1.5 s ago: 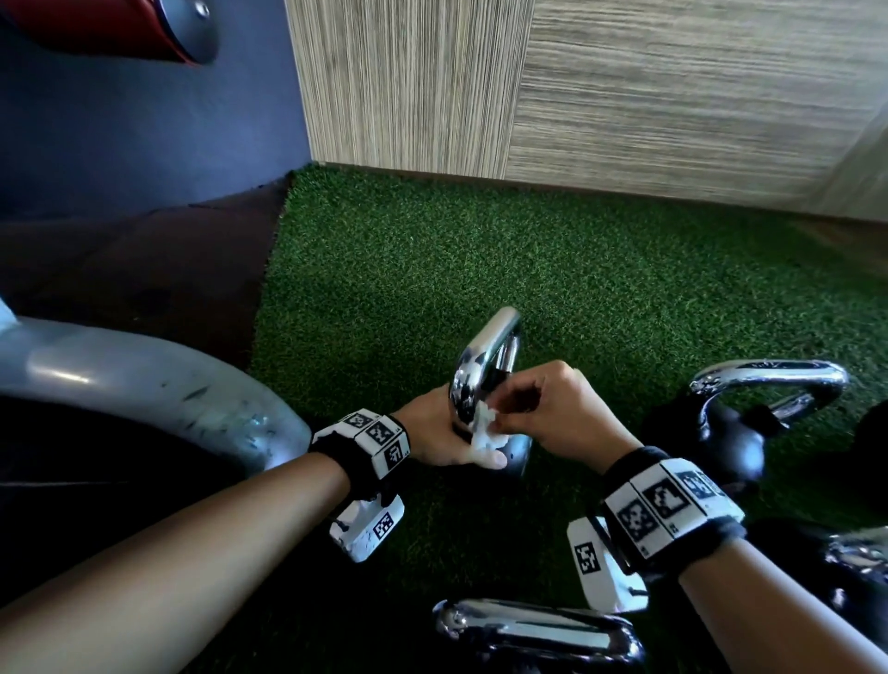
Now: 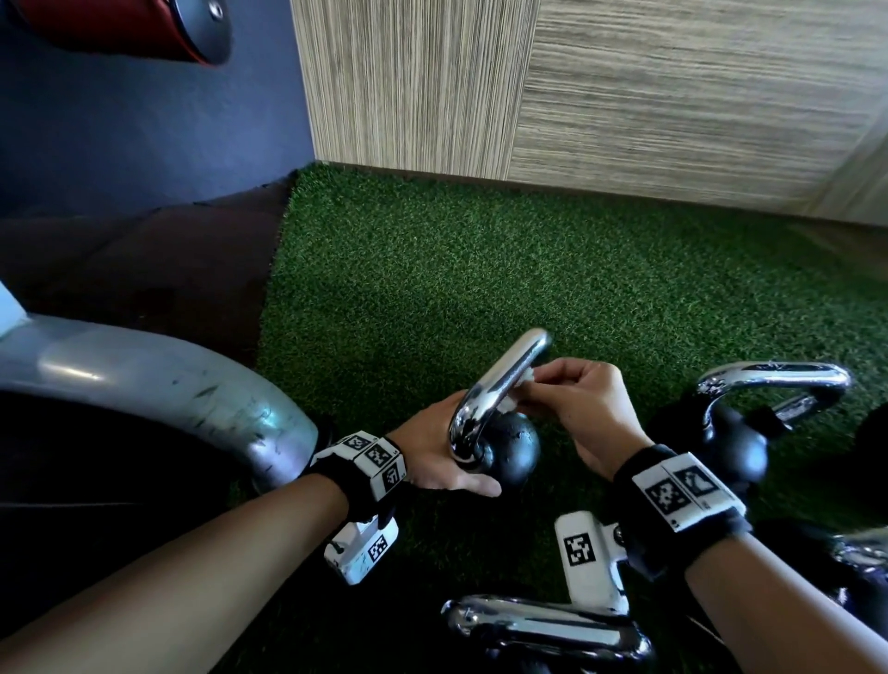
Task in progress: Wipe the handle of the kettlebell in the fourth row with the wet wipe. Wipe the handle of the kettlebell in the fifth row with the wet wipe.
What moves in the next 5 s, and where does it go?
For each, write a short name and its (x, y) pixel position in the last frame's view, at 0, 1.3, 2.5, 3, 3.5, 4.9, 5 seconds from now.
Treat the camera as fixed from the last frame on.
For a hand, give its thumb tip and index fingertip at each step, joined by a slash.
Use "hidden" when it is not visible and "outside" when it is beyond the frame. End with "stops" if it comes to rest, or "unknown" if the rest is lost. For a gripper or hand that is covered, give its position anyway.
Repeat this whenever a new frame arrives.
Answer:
white wet wipe: (516, 388) (573, 335) (603, 371) (697, 367) (869, 337) (833, 371) (833, 371)
small black kettlebell with chrome handle: (498, 420) (500, 419) (503, 430) (518, 426) stops
left hand: (496, 488)/(504, 416) (517, 470)/(492, 404) (434, 431)/(463, 410) (553, 315)/(578, 317) (687, 429)/(693, 415) (741, 469)/(677, 427) (745, 471)/(675, 425)
right hand: (507, 394)/(528, 385) (577, 339)/(585, 329) (586, 395)/(576, 357) (687, 373)/(682, 371) outside/(847, 326) (836, 383)/(831, 356) (841, 381)/(831, 354)

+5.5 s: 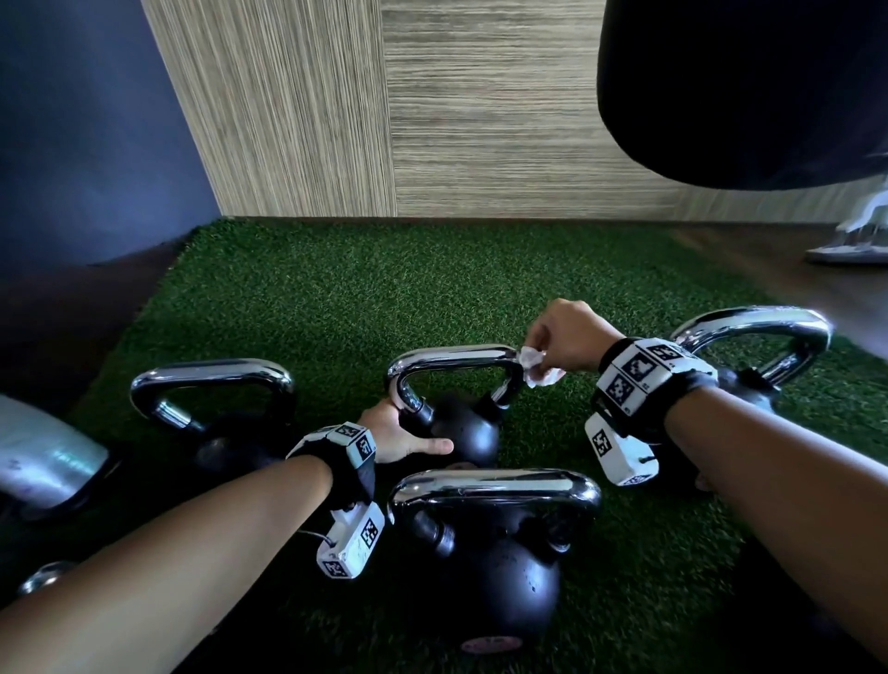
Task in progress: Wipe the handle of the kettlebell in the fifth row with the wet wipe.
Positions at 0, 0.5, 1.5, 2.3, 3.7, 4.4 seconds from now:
white wet wipe: (537, 366) (543, 411) (453, 321) (417, 350) (407, 428) (445, 371)
left hand: (452, 446)/(418, 407) (413, 464)/(402, 463) (444, 307)/(454, 309) (410, 340)/(420, 333) (421, 412)/(396, 442) (443, 376)/(441, 381)
right hand: (540, 378)/(528, 367) (557, 423)/(546, 412) (443, 342)/(426, 245) (483, 420)/(488, 409) (488, 431)/(497, 414) (479, 427)/(476, 410)

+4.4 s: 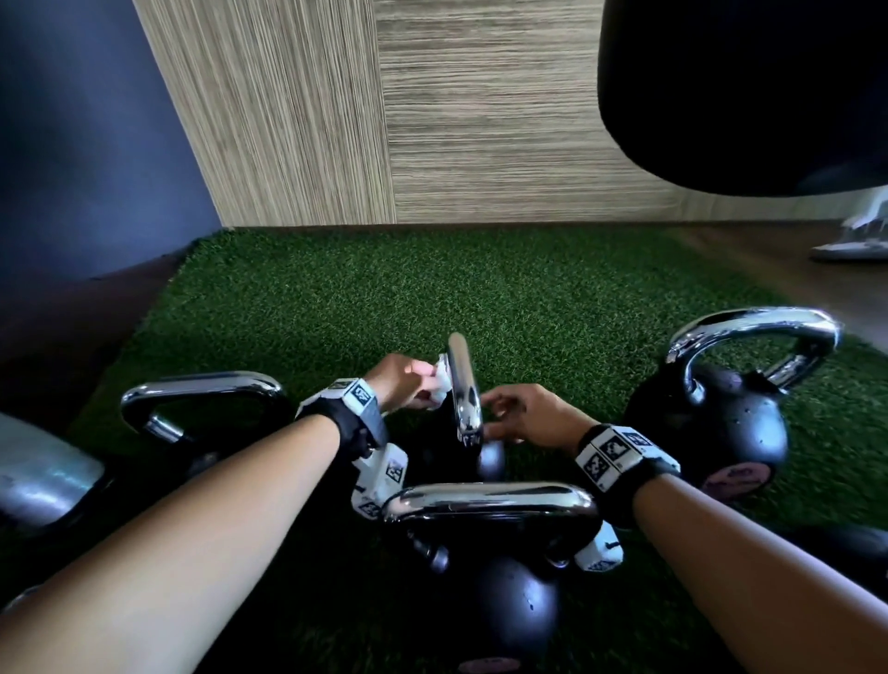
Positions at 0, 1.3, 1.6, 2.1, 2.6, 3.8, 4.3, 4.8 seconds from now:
white wet wipe: (441, 379) (454, 385) (450, 422) (451, 451) (429, 372) (495, 370) (476, 363) (475, 336)
left hand: (439, 385)/(437, 390) (436, 401)/(440, 388) (439, 432)/(443, 421) (444, 448)/(452, 436) (425, 381)/(425, 369) (489, 479)/(469, 443) (465, 466)/(456, 421) (477, 474)/(486, 424)
right hand: (476, 437)/(473, 419) (480, 440)/(472, 407) (478, 442)/(471, 408) (482, 445)/(476, 413) (499, 359)/(489, 349) (499, 371)/(508, 363) (472, 365)/(476, 357) (479, 336)/(474, 325)

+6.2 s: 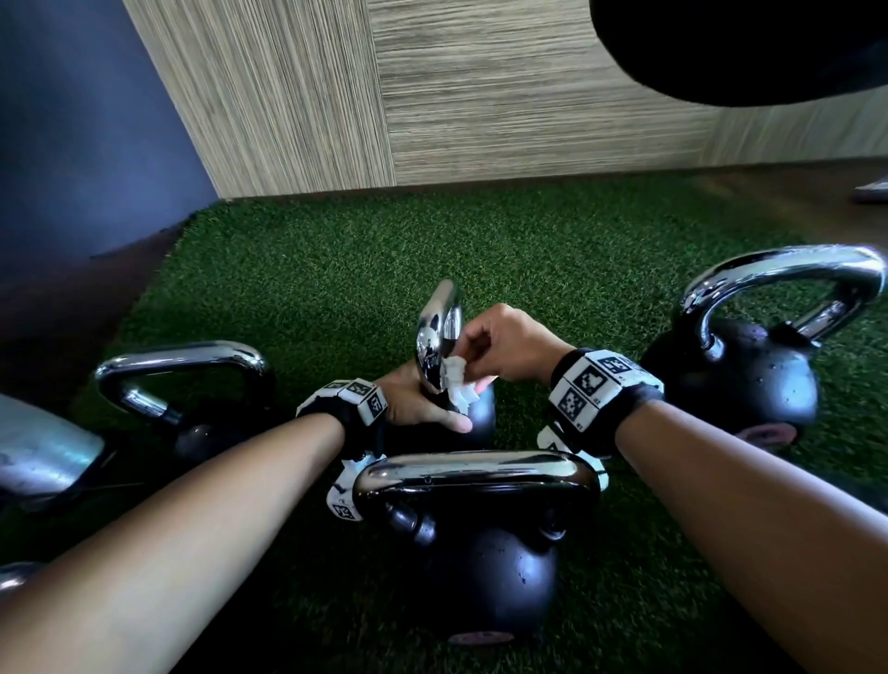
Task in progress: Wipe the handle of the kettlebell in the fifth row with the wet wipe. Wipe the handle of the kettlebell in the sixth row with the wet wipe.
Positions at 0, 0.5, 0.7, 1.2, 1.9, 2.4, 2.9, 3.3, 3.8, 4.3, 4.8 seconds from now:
white wet wipe: (458, 382) (452, 393) (450, 394) (452, 372) (474, 319) (470, 344) (454, 283) (481, 301) (502, 321) (541, 324) (572, 410)
small black kettlebell with chrome handle: (450, 372) (454, 379) (454, 381) (454, 381) (454, 378) (455, 379) (448, 374) (441, 378) (445, 382) (442, 383) (439, 392)
left hand: (465, 426)/(474, 388) (463, 446)/(469, 405) (464, 446)/(448, 424) (468, 448)/(459, 408) (456, 447)/(450, 414) (459, 450)/(451, 417) (467, 350)/(425, 354) (421, 389)/(418, 336) (399, 365)/(426, 318) (372, 370)/(396, 325) (384, 594)/(401, 515)
right hand: (465, 380)/(456, 366) (450, 388)/(432, 382) (451, 387)/(430, 379) (453, 368)/(455, 358) (465, 328)/(477, 319) (462, 354)/(479, 342) (462, 290)/(443, 281) (481, 316)/(470, 308) (494, 342)/(493, 312) (533, 366)/(511, 334) (566, 399)/(517, 389)

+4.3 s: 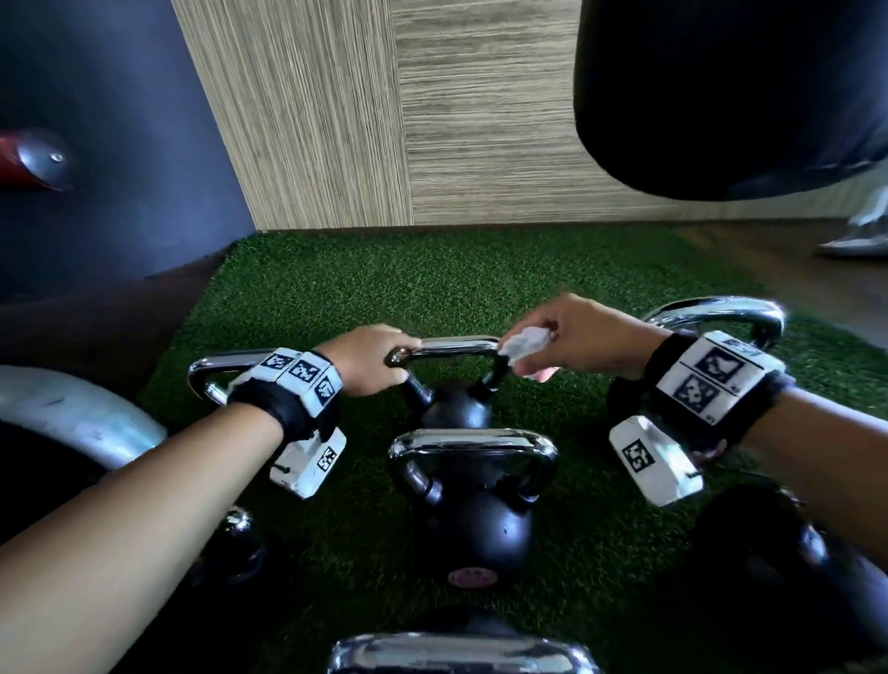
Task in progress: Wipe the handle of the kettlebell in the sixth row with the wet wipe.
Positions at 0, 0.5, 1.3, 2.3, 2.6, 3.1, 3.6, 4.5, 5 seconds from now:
white wet wipe: (524, 345) (538, 397) (475, 446) (561, 461) (562, 491) (551, 507) (480, 398) (478, 445) (426, 437)
medium black kettlebell with chrome handle: (473, 500) (473, 500) (471, 506) (470, 506) (468, 508) (465, 510) stops
left hand: (401, 376)/(419, 344) (404, 540)/(418, 486) (452, 544)/(447, 468) (453, 544)/(445, 469) (453, 544)/(446, 469) (451, 547)/(441, 482) (406, 341)/(431, 332) (467, 440)/(487, 422) (413, 446)/(423, 423)
right hand: (518, 373)/(504, 351) (535, 391)/(503, 383) (485, 443)/(456, 437) (574, 463)/(568, 459) (575, 479)/(574, 488) (557, 510)/(565, 500) (488, 416)/(497, 383) (550, 517)/(537, 475) (504, 519)/(505, 480)

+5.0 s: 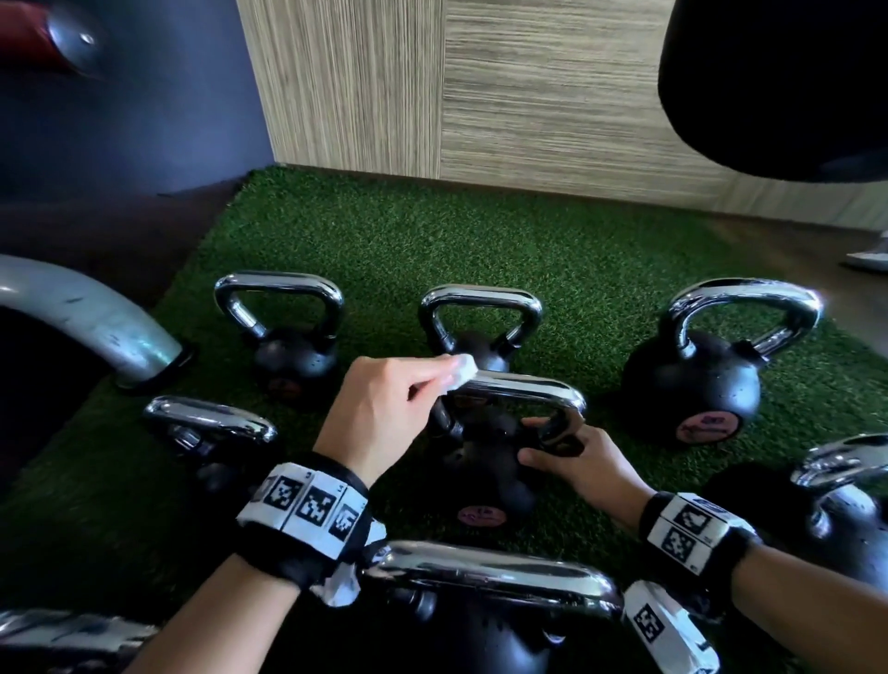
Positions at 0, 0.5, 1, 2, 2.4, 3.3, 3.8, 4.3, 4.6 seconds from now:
white wet wipe: (461, 370) (415, 400) (419, 446) (460, 391) (464, 377) (477, 445) (479, 479) (467, 366) (494, 328)
left hand: (446, 377)/(460, 356) (408, 404)/(412, 384) (432, 430)/(430, 445) (463, 396)/(461, 386) (469, 371)/(463, 360) (478, 456)/(477, 437) (481, 486)/(477, 474) (462, 394)/(455, 379) (488, 358)/(482, 343)
right hand: (518, 461)/(521, 428) (519, 461)/(519, 427) (520, 468)/(528, 427) (480, 441)/(486, 414) (485, 442)/(488, 421) (488, 446)/(486, 413) (487, 441)/(488, 415) (529, 361)/(526, 361) (518, 315)/(487, 332)

